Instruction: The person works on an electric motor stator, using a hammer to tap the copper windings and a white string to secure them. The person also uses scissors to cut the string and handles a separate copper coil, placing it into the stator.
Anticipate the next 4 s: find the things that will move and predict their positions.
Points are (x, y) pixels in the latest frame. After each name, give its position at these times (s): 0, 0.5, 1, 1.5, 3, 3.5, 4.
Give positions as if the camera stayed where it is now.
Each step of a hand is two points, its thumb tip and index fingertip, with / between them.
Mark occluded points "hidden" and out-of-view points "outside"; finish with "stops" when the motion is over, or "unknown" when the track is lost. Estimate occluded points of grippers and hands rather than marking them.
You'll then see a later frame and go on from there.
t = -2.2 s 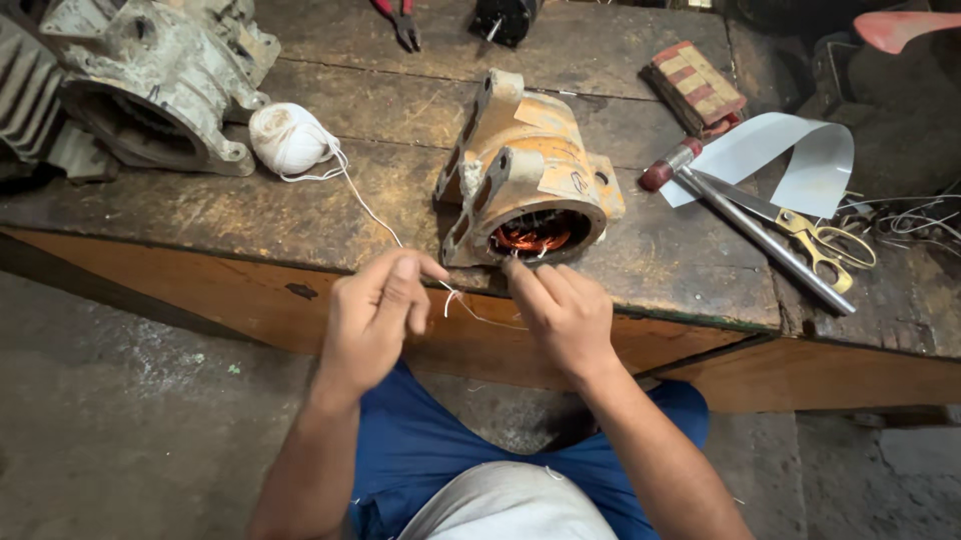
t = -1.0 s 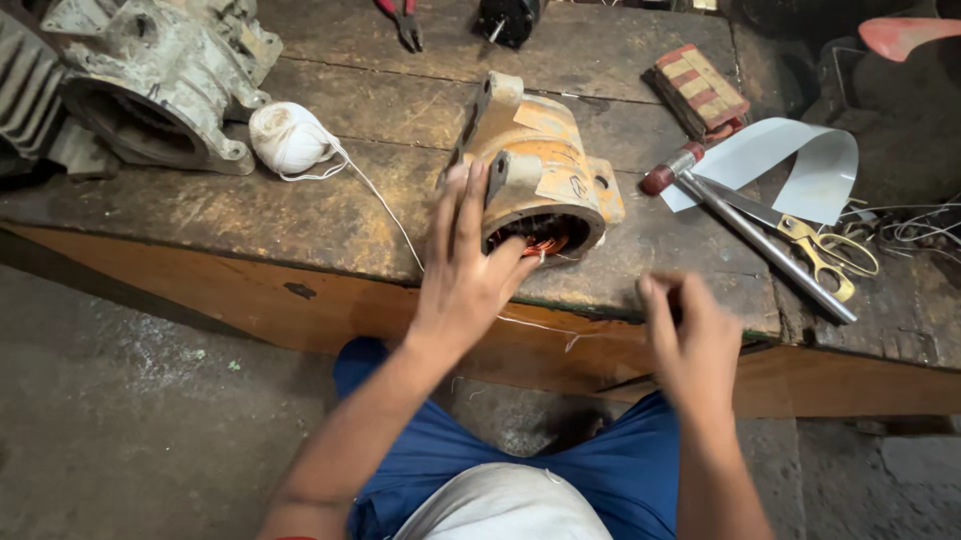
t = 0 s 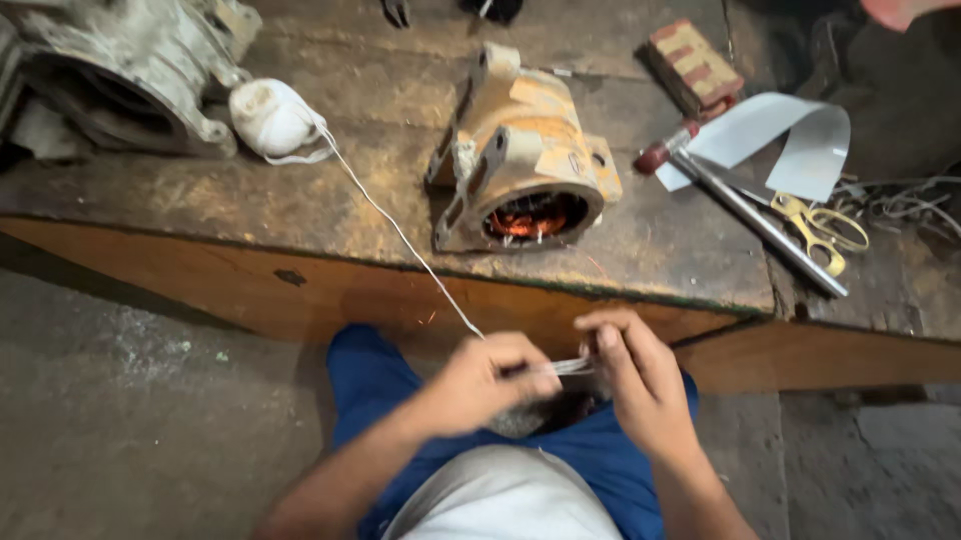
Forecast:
white string: (443, 291) (424, 277) (420, 268) stops
left hand: (551, 381)/(548, 372) (522, 316)/(531, 310) (515, 276)/(507, 240) (517, 267)/(509, 240) (525, 283)/(534, 265) (508, 275)/(503, 248) (516, 260)/(501, 251)
right hand: (601, 334)/(579, 328) (567, 334)/(569, 311) (555, 215)/(555, 200) (549, 233)/(543, 219) (521, 384)/(500, 377) (549, 238)/(538, 216) (542, 229)/(534, 225)

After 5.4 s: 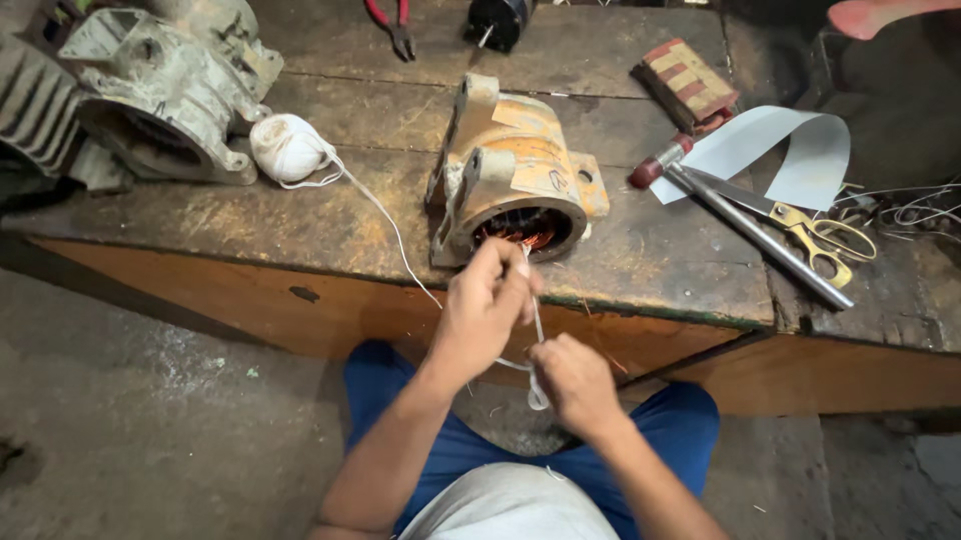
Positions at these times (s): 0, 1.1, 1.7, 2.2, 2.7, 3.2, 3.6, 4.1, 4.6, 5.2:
white string: (428, 293) (413, 285) (413, 287) (407, 277) (404, 274) (395, 287) (397, 296) (400, 284) stops
gold-handled scissors: (790, 219) (790, 219) (790, 219) (790, 219) (790, 219) (790, 219) (784, 211) (848, 319) (546, 389) (536, 370)
left hand: (523, 258)/(522, 261) (511, 277)/(497, 263) (510, 268)/(505, 253) (460, 285)/(451, 283) (359, 267)/(342, 286) (460, 344)/(452, 321) (529, 260)/(500, 261) (496, 268)/(488, 274) (499, 266)/(491, 259) (508, 269)/(497, 264)
right hand: (535, 368)/(533, 353) (560, 303)/(544, 314) (538, 283)/(527, 255) (550, 251)/(554, 245) (541, 270)/(527, 257) (811, 236)/(830, 223) (827, 258)/(849, 234) (824, 358)/(835, 350) (600, 422)/(554, 445) (572, 411)/(540, 428)

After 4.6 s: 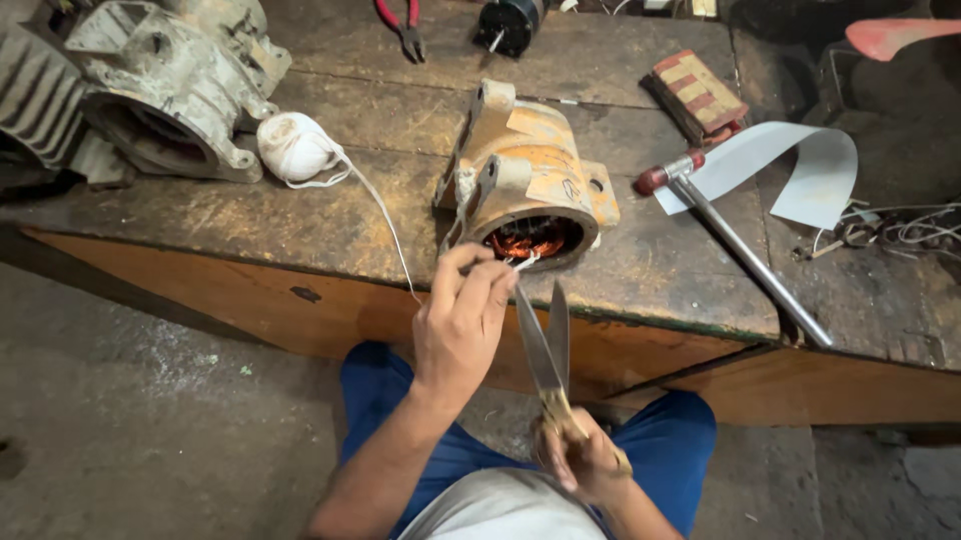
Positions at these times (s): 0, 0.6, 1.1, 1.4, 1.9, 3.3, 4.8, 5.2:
white string: (413, 291) (403, 295) (408, 293) (410, 291) (411, 284) (379, 251) stops
gold-handled scissors: (554, 399) (543, 380) (535, 350) (534, 352) (548, 375) (774, 206) stops
red-tipped hammer with metal handle: (722, 229) (722, 229) (722, 229) (722, 229) (722, 229) (635, 320) (584, 302) (612, 315)
left hand: (511, 276)/(503, 268) (521, 280)/(509, 274) (507, 276)/(506, 271) (505, 271)/(506, 270) (497, 289)/(497, 290) (508, 253)/(453, 131) (513, 270)/(454, 144) (524, 257)/(461, 172)
right hand: (608, 433)/(560, 455) (580, 421)/(546, 437) (545, 385)/(551, 410) (537, 387)/(544, 406) (535, 424)/(549, 443) (646, 361)/(652, 306) (564, 338)/(578, 301) (615, 359)/(607, 314)

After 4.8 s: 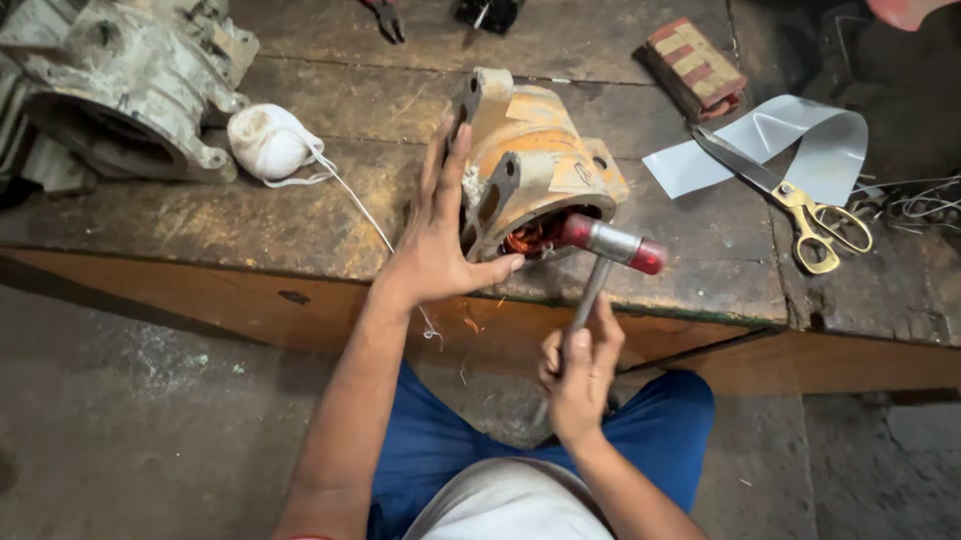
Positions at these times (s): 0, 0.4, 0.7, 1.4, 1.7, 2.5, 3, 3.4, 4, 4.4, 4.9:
orange motor stator housing with copper windings: (538, 171) (535, 158) (533, 160) (534, 165) (541, 162) (546, 164) (535, 162) (532, 161) (531, 167) (536, 188) (543, 200)
red-tipped hammer with metal handle: (590, 297) (625, 314) (588, 308) (607, 268) (568, 279) (577, 282) (586, 288) (577, 309) (591, 321) (703, 384) (685, 386)
left hand: (517, 265)/(456, 131) (529, 251)/(463, 162) (523, 254)/(462, 162) (521, 245)/(464, 163) (524, 253)/(466, 162) (519, 254)/(465, 165) (516, 235)/(458, 160) (517, 240)/(458, 164) (496, 225)/(430, 133) (595, 176)/(549, 108) (550, 186)/(566, 78)
right hand: (568, 333)/(581, 294) (622, 355)/(618, 312) (618, 342)/(582, 294) (631, 331)/(615, 280) (580, 324)/(584, 279) (577, 329)/(588, 286) (609, 344)/(592, 292) (615, 334)/(578, 294) (620, 361)/(601, 322) (689, 413)/(716, 381) (674, 419)/(697, 380)

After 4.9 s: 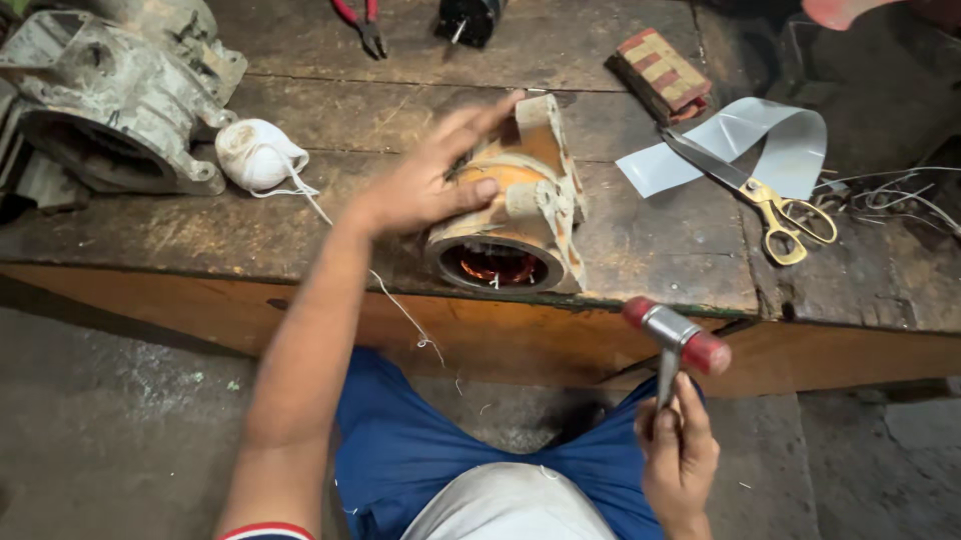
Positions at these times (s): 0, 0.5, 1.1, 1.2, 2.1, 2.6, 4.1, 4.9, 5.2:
orange motor stator housing with copper windings: (508, 202) (508, 195) (506, 189) (508, 191) (510, 191) (509, 190) (506, 162) (489, 178) (473, 182)
red-tipped hammer with metal handle: (665, 382) (612, 346) (556, 310) (588, 321) (559, 325) (581, 299) (673, 359) (657, 354) (642, 356)
left hand: (512, 189)/(525, 88) (505, 176)/(474, 111) (475, 167)/(469, 129) (474, 168)/(466, 126) (476, 170)/(472, 132) (477, 174)/(472, 137) (568, 156)/(521, 94) (506, 117)/(465, 167) (577, 150)/(525, 103)
right hand: (660, 417)/(681, 378) (618, 391)/(624, 347) (580, 362)/(582, 315) (586, 354)/(595, 311) (591, 358)/(560, 327) (605, 347)/(571, 318) (672, 397)/(692, 356) (656, 397)/(672, 352) (644, 397)/(656, 352)

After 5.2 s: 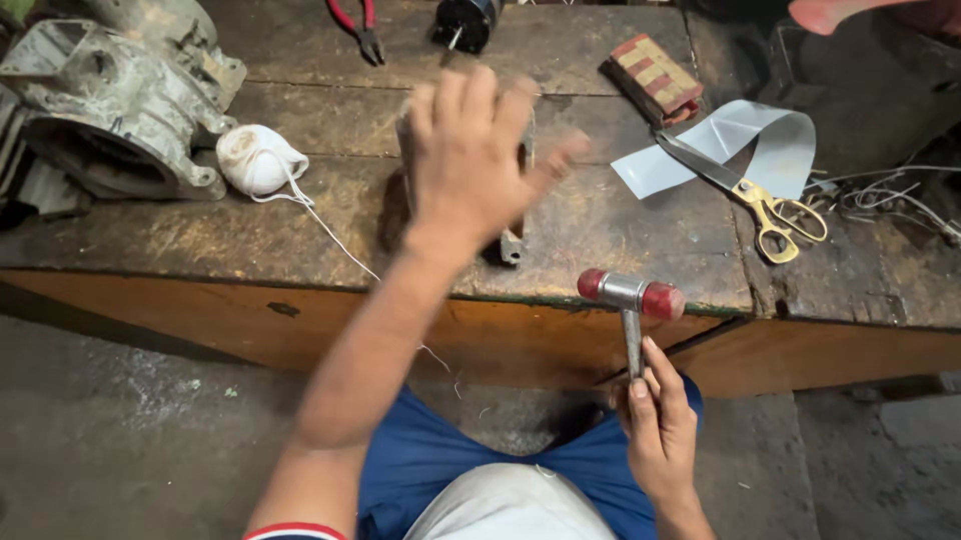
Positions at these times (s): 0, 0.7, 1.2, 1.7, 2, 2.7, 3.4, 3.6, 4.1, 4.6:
orange motor stator housing with copper windings: (466, 180) (465, 187) (459, 190) stops
red-tipped hammer with metal handle: (634, 348) (591, 335) (543, 309) (680, 238) (647, 180) (661, 184) stops
left hand: (565, 148)/(514, 103) (417, 181)/(399, 130) (375, 154)/(394, 145) (362, 158)/(385, 184) (365, 163)/(385, 171) (366, 166)/(403, 158) (371, 165)/(398, 181) (363, 167)/(385, 161) (369, 166)/(390, 158) (363, 163)/(383, 162)
right hand: (636, 388)/(647, 345) (600, 380)/(606, 335) (543, 344)/(555, 303) (674, 313)/(683, 259) (654, 184)/(648, 161) (493, 235)/(515, 166) (486, 252)/(525, 171) (487, 252)/(530, 166) (482, 260)/(482, 244) (492, 253)/(499, 243)

